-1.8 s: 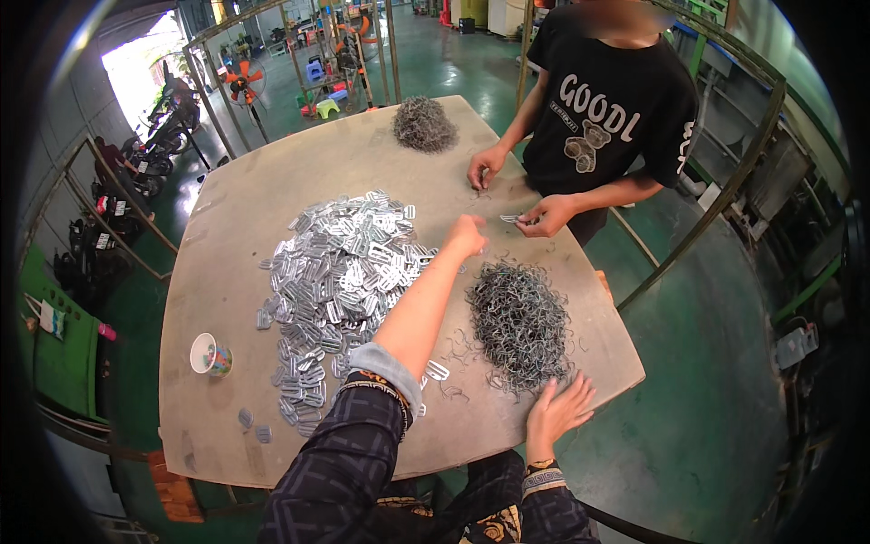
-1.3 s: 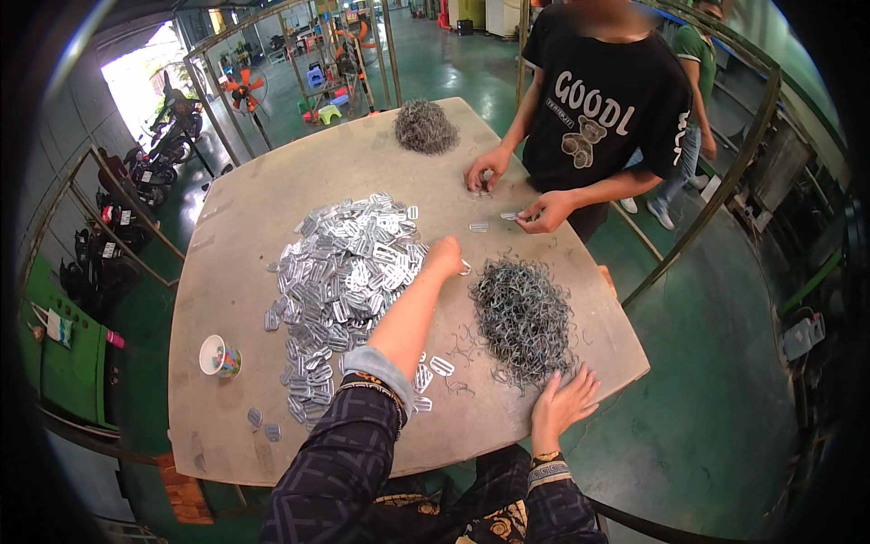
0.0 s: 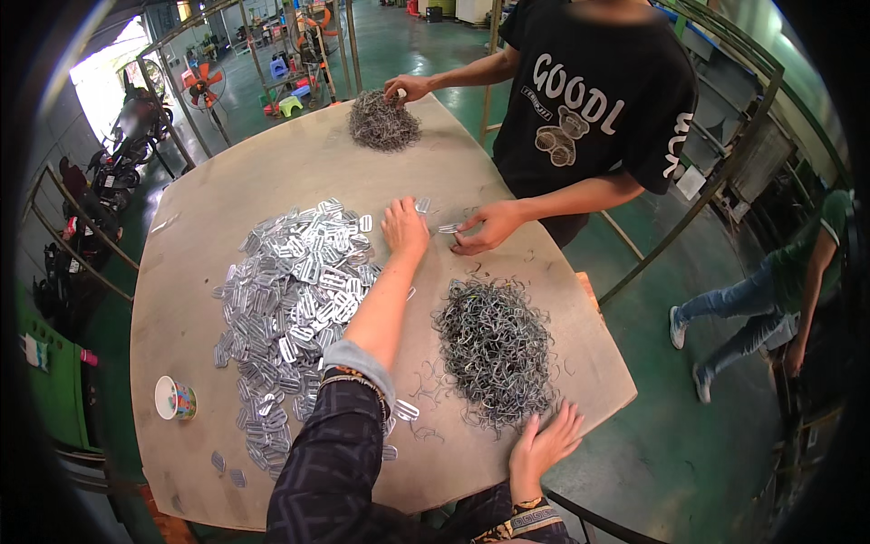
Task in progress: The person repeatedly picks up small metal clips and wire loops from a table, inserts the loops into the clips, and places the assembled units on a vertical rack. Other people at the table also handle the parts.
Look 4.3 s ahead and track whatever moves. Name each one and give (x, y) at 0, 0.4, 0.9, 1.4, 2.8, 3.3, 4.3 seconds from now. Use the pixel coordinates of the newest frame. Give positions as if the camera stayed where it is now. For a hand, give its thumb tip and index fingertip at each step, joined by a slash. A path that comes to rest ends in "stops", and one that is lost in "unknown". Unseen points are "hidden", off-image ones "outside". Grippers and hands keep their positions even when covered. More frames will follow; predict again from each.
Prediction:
left hand: (428, 222)/(415, 201) (482, 240)/(483, 229) (477, 223)/(478, 207) (503, 274)/(511, 287) (323, 350)/(314, 330) (314, 420)/(307, 400) (320, 424)/(311, 419)
right hand: (533, 418)/(568, 403) (530, 421)/(566, 406) (529, 422)/(565, 407) (529, 420)/(564, 406) (545, 398)/(574, 387) (548, 401)/(577, 390) (384, 447)/(382, 428)

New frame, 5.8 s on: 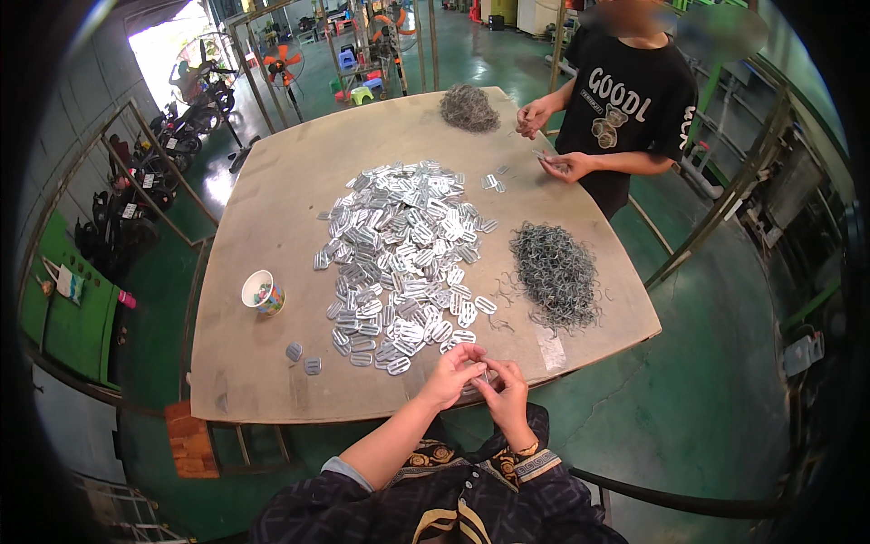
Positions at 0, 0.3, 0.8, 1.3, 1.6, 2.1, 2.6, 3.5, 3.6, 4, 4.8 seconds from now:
slotted metal clip: (480, 374) (467, 367) (521, 365) (533, 378) (526, 377) (518, 380) (510, 380) (491, 382) (487, 383) (487, 380) (467, 370)
curved wire loop: (500, 325) (500, 325) (504, 326) (507, 326) (509, 322) (486, 354) (497, 378) (480, 381) (478, 382) (478, 380) hidden
left hand: (480, 366)/(482, 352) (471, 350)/(470, 340) (487, 346)/(489, 341) (500, 329)/(499, 327) (498, 329)/(498, 327) (485, 357)/(480, 352) (494, 382)/(488, 375) (477, 386)/(474, 380) (475, 387)/(471, 380) (475, 384)/(473, 377) (459, 367)/(455, 361)
right hand: (475, 381)/(485, 360) (479, 375)/(486, 360) (523, 363)/(524, 362) (538, 379)/(537, 376) (530, 379)/(533, 366) (516, 379)/(521, 368) (508, 382)/(513, 369) (481, 392)/(489, 372) (478, 391)/(487, 372) (480, 389)/(489, 369) (531, 240)/(539, 218)

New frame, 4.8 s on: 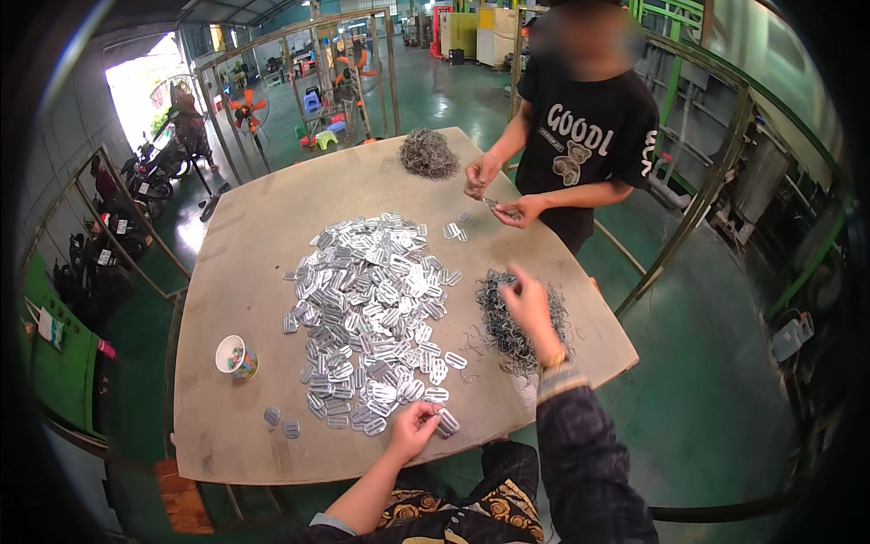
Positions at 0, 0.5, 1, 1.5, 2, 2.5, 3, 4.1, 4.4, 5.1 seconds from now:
slotted metal clip: (446, 423) (450, 428) (448, 422) (415, 429) (413, 430) (442, 405) (431, 402) (476, 401) (560, 438) (513, 450)
slotted metal clip: hidden hidden hidden hidden hidden (463, 383) (464, 382) (503, 410) (569, 433) (527, 441)
left hand: (437, 420)/(433, 416) (443, 426)/(442, 418) (441, 419)/(436, 414) (410, 434)/(404, 430) (398, 430)/(396, 423) (444, 393)/(440, 391) (438, 396)/(435, 394) (462, 410)/(463, 376) (458, 384)/(460, 380) (483, 384)/(482, 386)
right hand: (499, 291)/(506, 267) (493, 237)/(493, 208) (488, 330)/(489, 317) (463, 417)/(468, 403) (431, 385)/(432, 384) (461, 396)/(465, 394) (455, 396)/(458, 389) (505, 412)/(510, 402) (566, 441)/(572, 433) (525, 449)/(531, 444)

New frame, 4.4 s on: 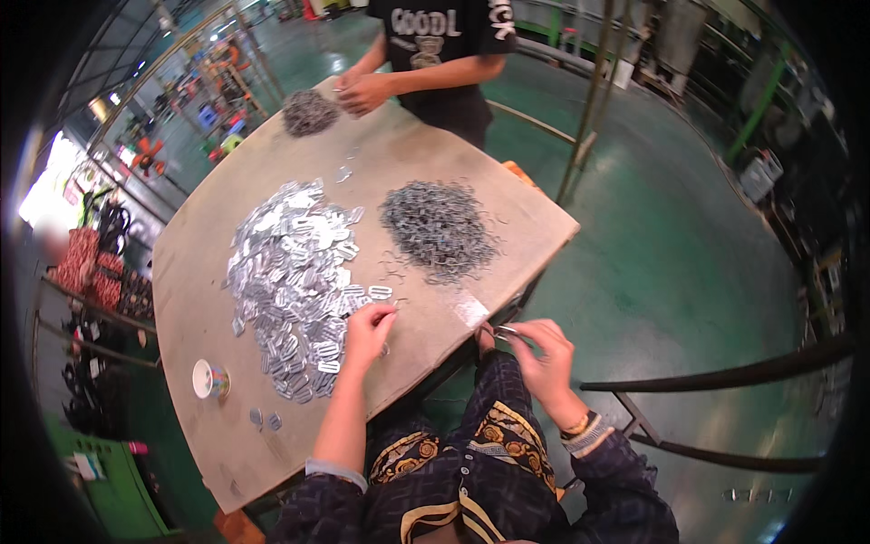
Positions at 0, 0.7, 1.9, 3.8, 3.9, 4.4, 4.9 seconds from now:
slotted metal clip: (498, 337) (458, 365) (379, 433) (391, 426) (394, 419) (408, 413) (418, 403)
slotted metal clip: (506, 329) (468, 351) (381, 426) (392, 420) (394, 414) (410, 407) (419, 392)
slotted metal clip: hidden hidden hidden (337, 312) (385, 303) (417, 329) (415, 338)
left hand: (393, 317)/(393, 311) (412, 307)/(412, 310) (374, 430)/(373, 426) (389, 426)/(395, 421) (390, 418)/(393, 414) (402, 410)/(408, 405) (412, 393)/(416, 391)
right hand: (507, 338)/(509, 328) (470, 360)/(472, 352) (381, 354)/(380, 332) (343, 323)/(338, 310) (386, 317)/(377, 306) (420, 340)/(428, 327) (420, 342)/(424, 342)

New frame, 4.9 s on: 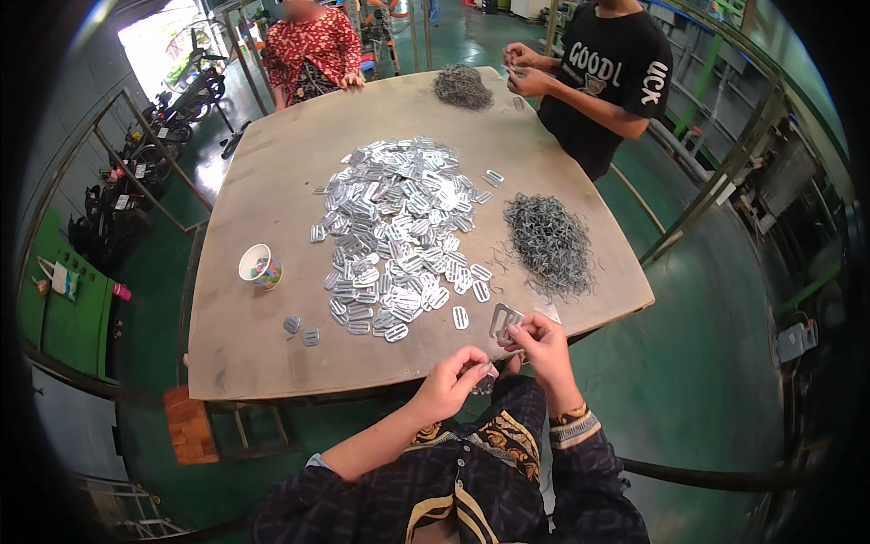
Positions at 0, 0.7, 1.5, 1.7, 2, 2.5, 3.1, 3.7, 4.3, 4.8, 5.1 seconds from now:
slotted metal clip: (484, 381) (509, 383) (523, 374) (525, 375) (520, 375) (494, 386) (470, 388) (456, 389) (446, 401) stops
slotted metal clip: (504, 324) (532, 359) (541, 365) (542, 365) (534, 367) (506, 375) (476, 376) (460, 376) (447, 398) hidden hidden
slotted metal clip: hidden hidden hidden hidden hidden hidden hidden hidden hidden (364, 280) (393, 284)
left hand: (485, 370)/(488, 369) (500, 372)/(501, 361) (476, 302)/(475, 287) (471, 270)/(469, 256) (484, 288)/(481, 288) (492, 288)/(491, 288) (444, 332)/(448, 317) (448, 389)/(448, 381) (441, 412)/(436, 405) stops
right hand: (508, 329)/(510, 331) (537, 369)/(540, 363) (545, 375)/(547, 369) (545, 374)/(548, 369) (539, 377)/(541, 371) (512, 385)/(513, 379) (483, 385)/(483, 379) (466, 386)/(468, 378) (455, 369)/(448, 363) (364, 301)/(356, 289) (389, 284)/(390, 283)

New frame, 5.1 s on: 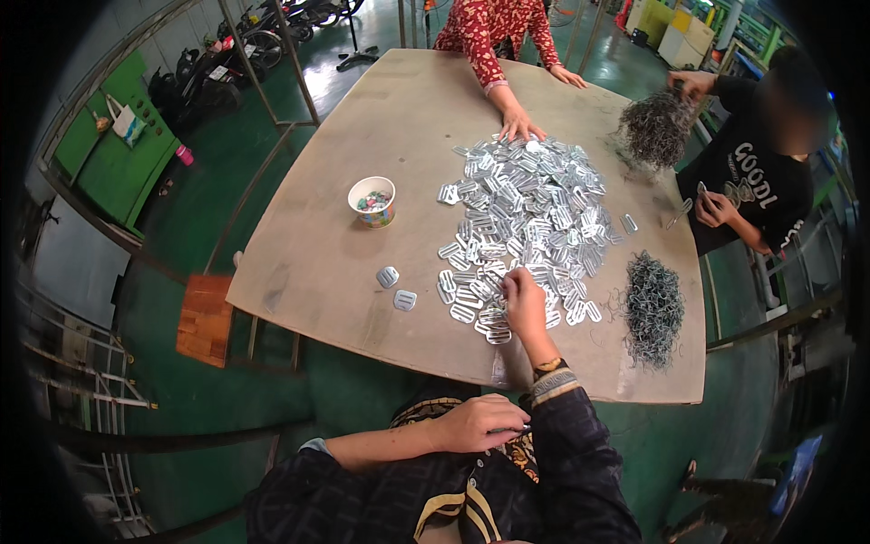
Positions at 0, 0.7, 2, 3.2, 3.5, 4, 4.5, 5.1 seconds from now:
slotted metal clip: (523, 427) (557, 415) (559, 421) (553, 427) (552, 432) (557, 435) (577, 428) (582, 432)
slotted metal clip: (508, 283) (582, 377) (604, 294) hidden hidden hidden hidden hidden
slotted metal clip: hidden hidden hidden (565, 296) (590, 288) (606, 332) (597, 404) (600, 414)
left hand: (512, 437)/(517, 428) (548, 420)/(552, 413) (552, 422)/(556, 414) (545, 435)/(549, 426) (545, 438)/(550, 430) (553, 437)/(557, 430) (573, 430)/(575, 420) (569, 435)/(573, 425)
right hand: (505, 282)/(506, 281) (584, 382)/(594, 352) (611, 280)/(610, 278) (573, 306)/(572, 306) (594, 287)/(595, 282) (612, 332)/(618, 311) (598, 414)/(609, 395) (600, 425)/(601, 419)

